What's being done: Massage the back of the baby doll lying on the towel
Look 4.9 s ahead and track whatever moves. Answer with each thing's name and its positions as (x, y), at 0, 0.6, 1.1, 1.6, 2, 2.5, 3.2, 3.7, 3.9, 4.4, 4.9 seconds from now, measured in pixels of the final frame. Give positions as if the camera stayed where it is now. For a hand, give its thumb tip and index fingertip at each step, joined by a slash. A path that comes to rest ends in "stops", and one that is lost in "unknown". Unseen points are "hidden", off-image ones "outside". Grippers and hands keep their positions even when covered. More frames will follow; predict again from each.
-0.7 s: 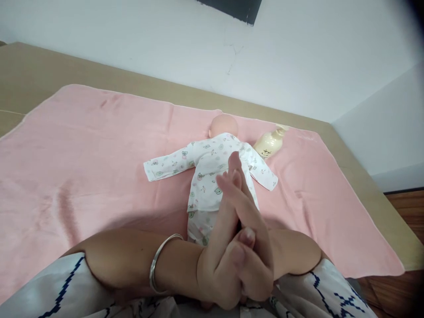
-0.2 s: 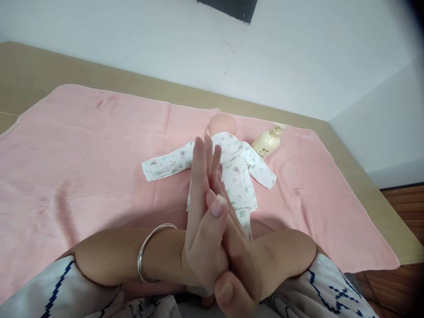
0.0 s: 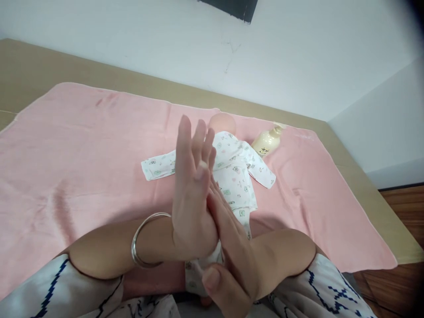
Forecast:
left hand: (201, 153)/(195, 111) (192, 119)/(191, 101) (201, 135)/(206, 133) (202, 137)/(208, 135) (204, 137)/(209, 137) (214, 144)/(218, 142) (221, 151)/(221, 141) (222, 153)/(218, 143) (222, 154)/(219, 144) (224, 160)/(222, 146) (221, 149)/(220, 144)
right hand: (203, 283)/(223, 191) (203, 224)/(209, 158) (213, 162)/(210, 144) (212, 165)/(207, 149) (219, 158)/(225, 142) (221, 146)/(227, 134) (227, 147)/(226, 137) (228, 151)/(226, 144) (229, 151)/(230, 142) (229, 149)/(230, 138) (227, 159)/(223, 148)

